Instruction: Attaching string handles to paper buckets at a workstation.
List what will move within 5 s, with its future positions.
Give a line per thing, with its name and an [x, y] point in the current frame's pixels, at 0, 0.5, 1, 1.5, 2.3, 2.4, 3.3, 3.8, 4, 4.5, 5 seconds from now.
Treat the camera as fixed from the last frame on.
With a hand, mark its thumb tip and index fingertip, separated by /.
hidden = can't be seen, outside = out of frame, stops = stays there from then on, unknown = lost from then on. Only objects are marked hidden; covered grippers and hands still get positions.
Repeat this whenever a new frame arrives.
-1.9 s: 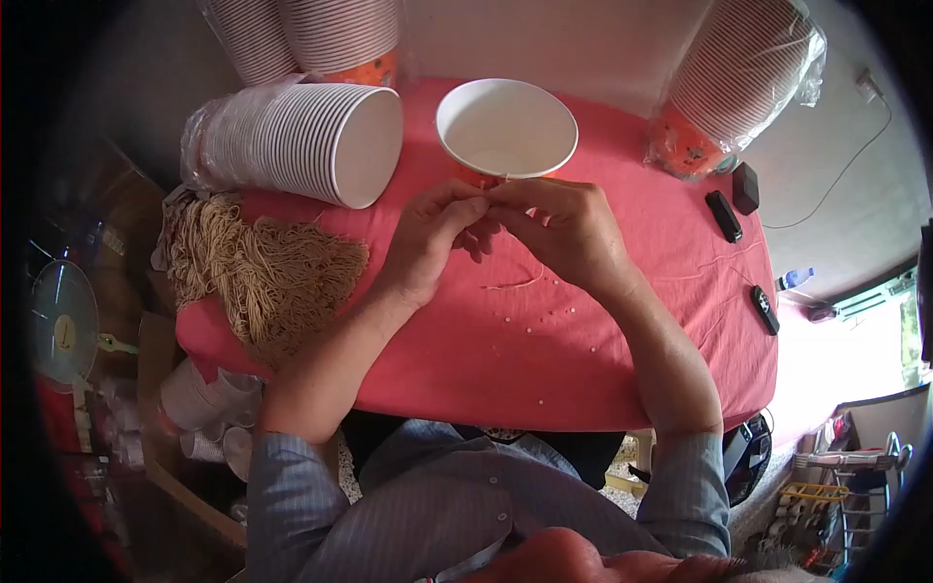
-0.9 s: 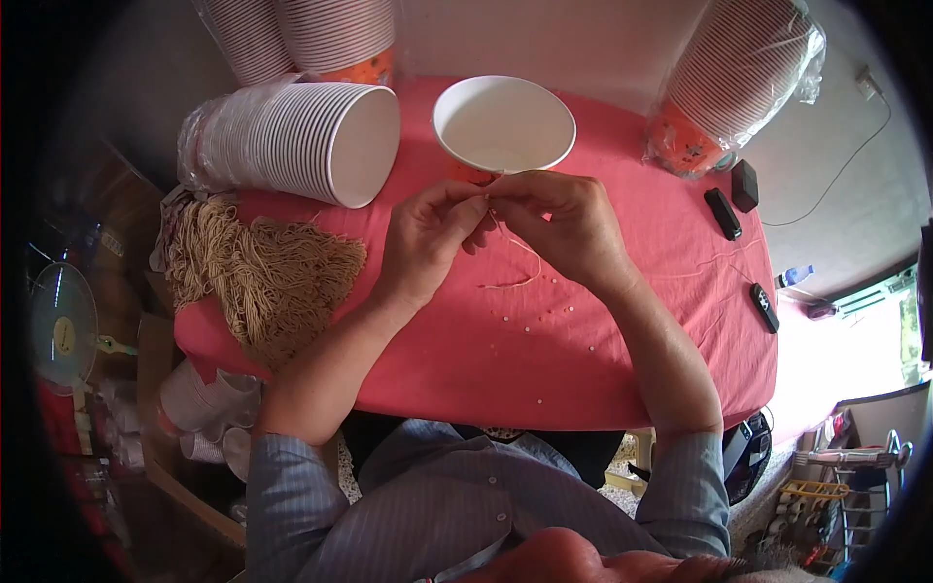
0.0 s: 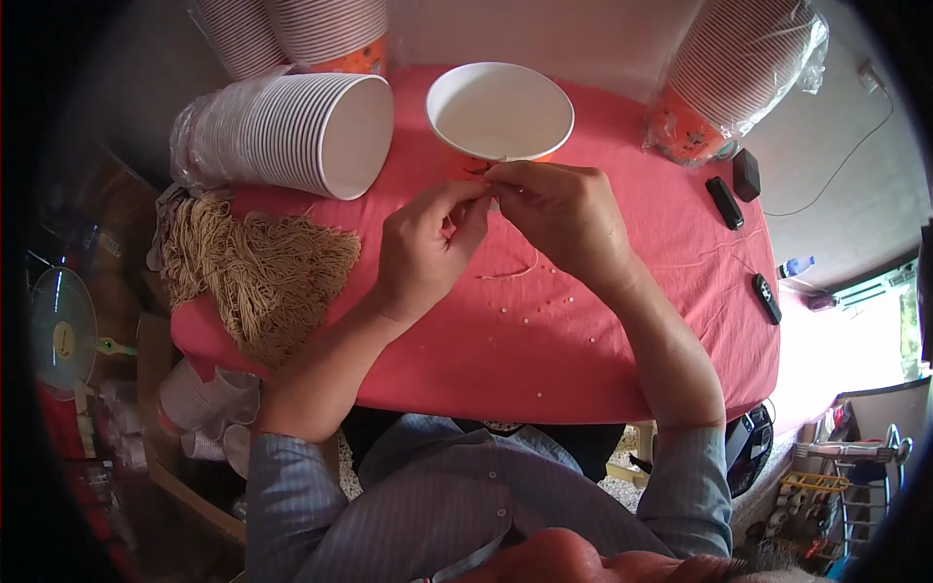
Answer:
piece of beige string: [534, 259] [531, 240] [526, 239] [525, 239] [519, 232] [520, 231] [519, 231] [520, 230] [516, 229] [498, 196] [496, 195]
left hand: [482, 206]/[480, 191] [478, 202]/[479, 185] [475, 193]/[480, 183] [478, 198]/[480, 188] [473, 188]/[478, 184] [473, 186]/[484, 190] [486, 200]/[492, 199] [488, 201]/[490, 200] [484, 197]/[487, 198] [489, 202]/[496, 197] [489, 204]/[492, 202]
right hand: [503, 190]/[495, 173] [504, 191]/[497, 181] [500, 192]/[489, 178] [497, 195]/[491, 178] [500, 193]/[492, 187] [503, 192]/[494, 183] [512, 194]/[500, 188] [501, 192]/[493, 182] [506, 186]/[490, 176] [506, 214]/[499, 216] [494, 222]/[484, 227]

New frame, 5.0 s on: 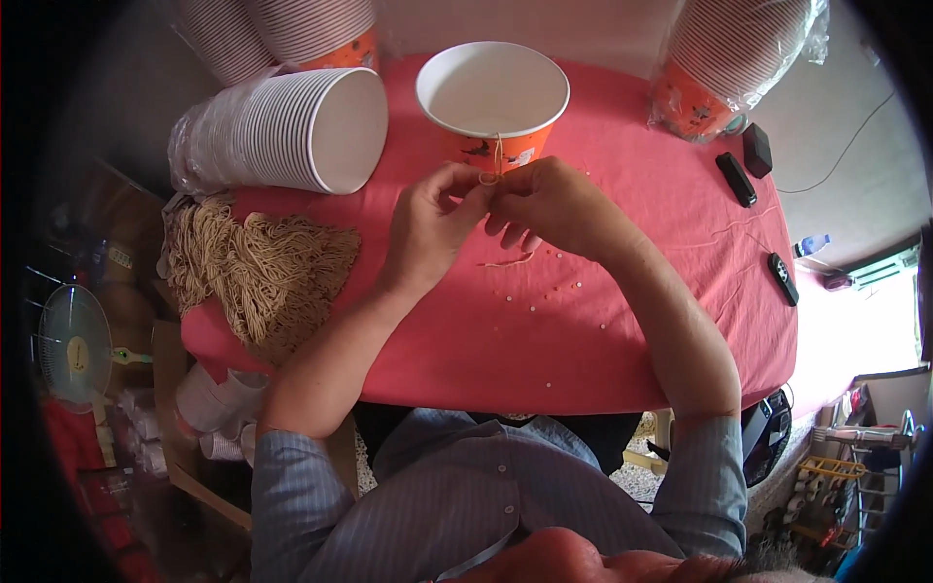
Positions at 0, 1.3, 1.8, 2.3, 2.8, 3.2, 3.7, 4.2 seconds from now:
piece of beige string: [496, 181] [493, 226] [484, 220] [490, 218] [483, 220] [489, 225] [491, 227] [492, 182]
left hand: [489, 190]/[492, 188] [478, 181]/[483, 182] [473, 178]/[481, 168] [485, 177]/[484, 159] [479, 176]/[489, 176] [480, 177]/[487, 181] stops
right hand: [494, 208]/[485, 214] [499, 168]/[497, 163] [505, 163]/[500, 154] [502, 164]/[497, 152] [510, 166]/[509, 161] [507, 167]/[513, 166] [511, 167]/[517, 165] [515, 152]/[521, 152]

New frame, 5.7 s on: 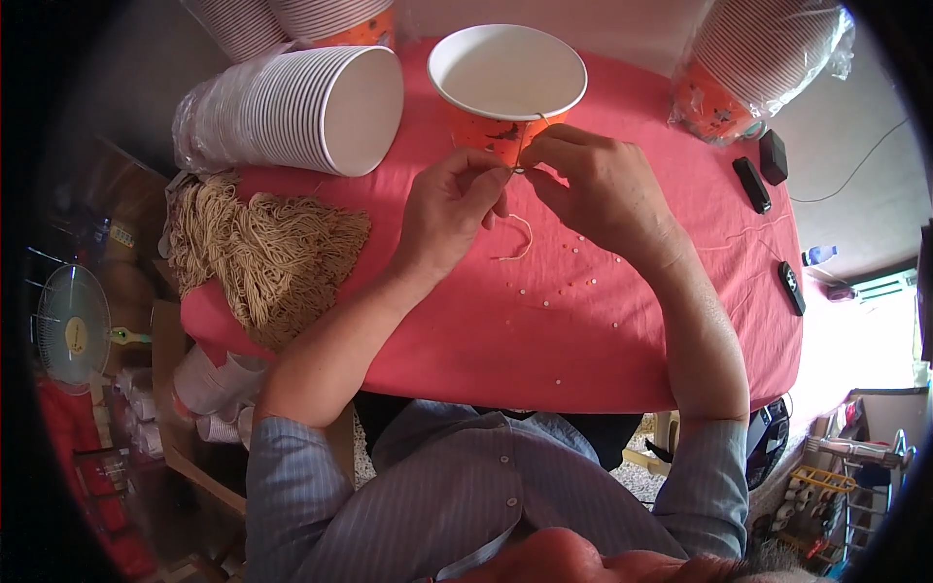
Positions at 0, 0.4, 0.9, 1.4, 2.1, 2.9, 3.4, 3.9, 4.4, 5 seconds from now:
orange Halloween paper bucket: [506, 93] [506, 93] [506, 93] [508, 98] [514, 85] [530, 87] stops
piece of beige string: [518, 169] [517, 170] [513, 169] [514, 170] [536, 167] [515, 152] [559, 194] [577, 180] [554, 186] [561, 204]
left hand: [503, 171]/[508, 176] [502, 171]/[506, 177] [502, 170]/[506, 175] [502, 175]/[504, 179] [513, 181]/[517, 185] [527, 196]/[535, 194] [555, 252]/[558, 241] [554, 257]/[564, 245] [544, 257]/[557, 241] [551, 286]/[566, 275]
right hand: [543, 174]/[538, 160] [539, 176]/[534, 167] [535, 170]/[523, 155] [531, 170]/[523, 159] [556, 124]/[550, 97] [516, 174]/[518, 190] [535, 148]/[533, 166] [565, 95]/[569, 120] [548, 133]/[539, 115] [548, 119]/[547, 106]

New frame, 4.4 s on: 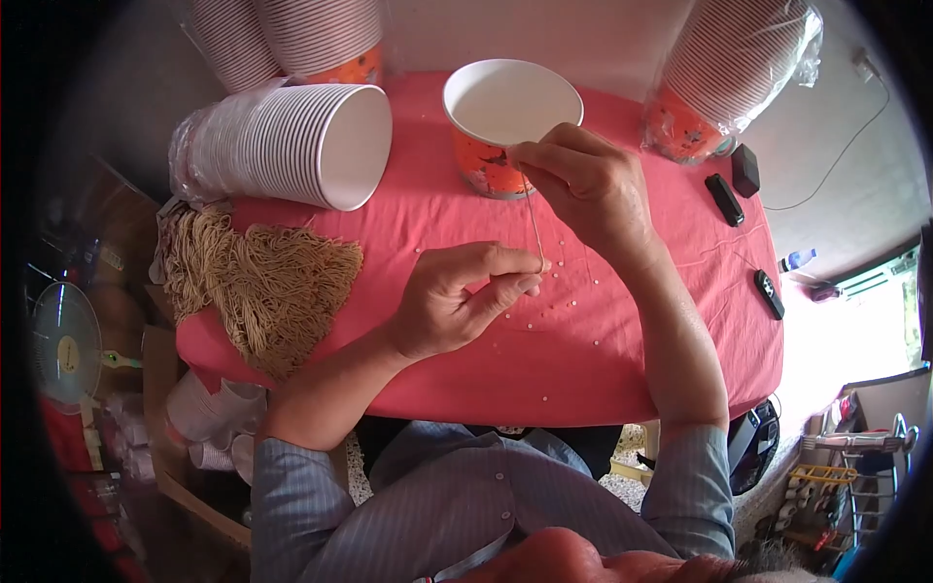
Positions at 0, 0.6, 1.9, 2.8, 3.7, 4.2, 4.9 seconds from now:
orange Halloween paper bucket: [510, 125] [511, 126] [540, 151] stops
piece of beige string: [534, 219] [540, 234] [481, 225] [541, 165] [579, 207] [494, 233] [536, 242]
left hand: [526, 284]/[537, 269] [533, 309]/[546, 298] [465, 205]/[464, 187] [477, 206]/[477, 218] [471, 199]/[476, 212] [480, 213]/[475, 199] [470, 206]/[466, 194]
right hand: [527, 168]/[518, 152] [527, 155]/[526, 143] [513, 208]/[508, 172] [592, 144]/[590, 138] [640, 212]/[641, 205] [524, 223]/[520, 164] [513, 199]/[512, 197]

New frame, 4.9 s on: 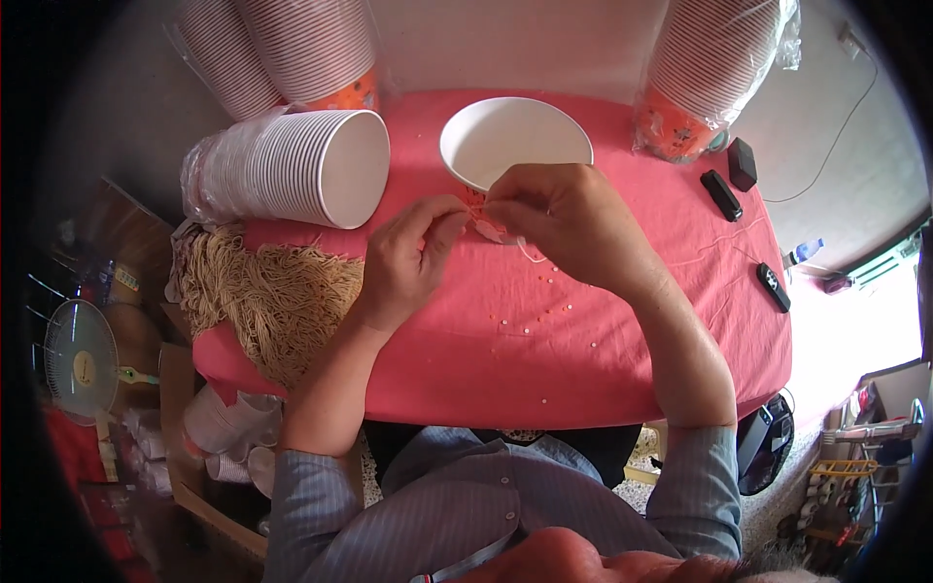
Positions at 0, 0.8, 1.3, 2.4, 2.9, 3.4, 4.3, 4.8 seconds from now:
orange Halloween paper bucket: [516, 160] [488, 149] [482, 154] [483, 215] [473, 221] [483, 202] [484, 235] [480, 230]
piece of beige string: [523, 248] [561, 178] [553, 197] [521, 135] [558, 236] [564, 238] [575, 242] [554, 233]
left hand: [460, 218]/[456, 207] [401, 167]/[405, 160] [397, 168]/[405, 154] [441, 215]/[439, 192] [453, 226]/[403, 142] [478, 237]/[441, 152] [430, 211]/[429, 164] [430, 226]/[429, 214]
right hand: [497, 209]/[498, 207] [495, 242]/[499, 245] [491, 255]/[495, 255] [568, 202]/[566, 199] [556, 181]/[553, 193] [568, 171]/[564, 177] [575, 193]/[585, 195] [566, 204]/[581, 201]

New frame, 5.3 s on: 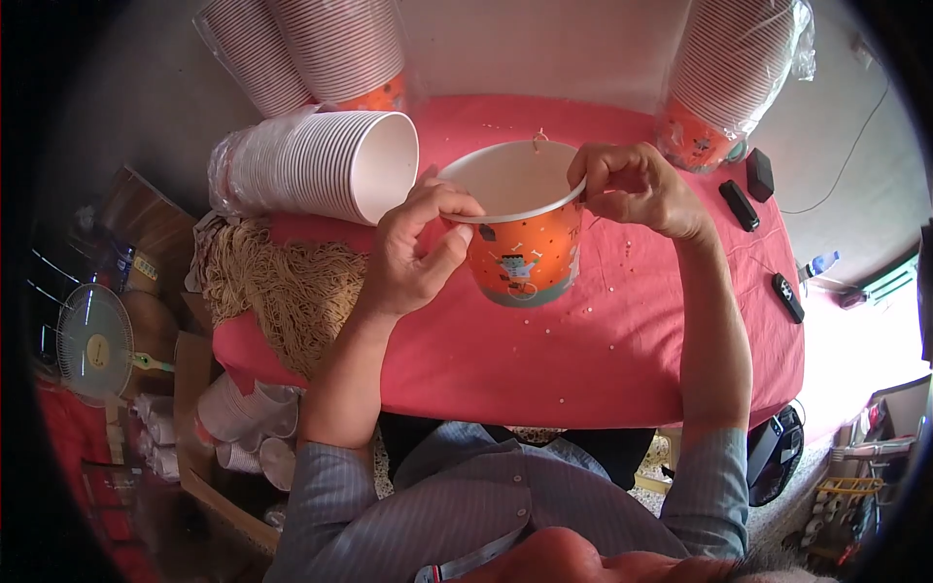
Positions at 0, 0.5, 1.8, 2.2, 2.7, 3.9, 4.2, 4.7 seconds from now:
orange Halloween paper bucket: [516, 222] [511, 149] [551, 177] [549, 176] [552, 175] [563, 183] stops
piece of beige string: [542, 140] [569, 88] [627, 183] [627, 186] [630, 191] [630, 239] [631, 242] [632, 230]
left hand: [461, 232]/[467, 218] [437, 182]/[431, 155] [474, 203]/[476, 214] [477, 204]/[477, 214] [479, 208]/[478, 218] [483, 215]/[484, 217] stops
right hand: [592, 208]/[601, 208] [579, 192]/[585, 189] [510, 250]/[504, 239] [513, 247]/[505, 237] [516, 240]/[503, 226] [509, 223]/[516, 219] stops

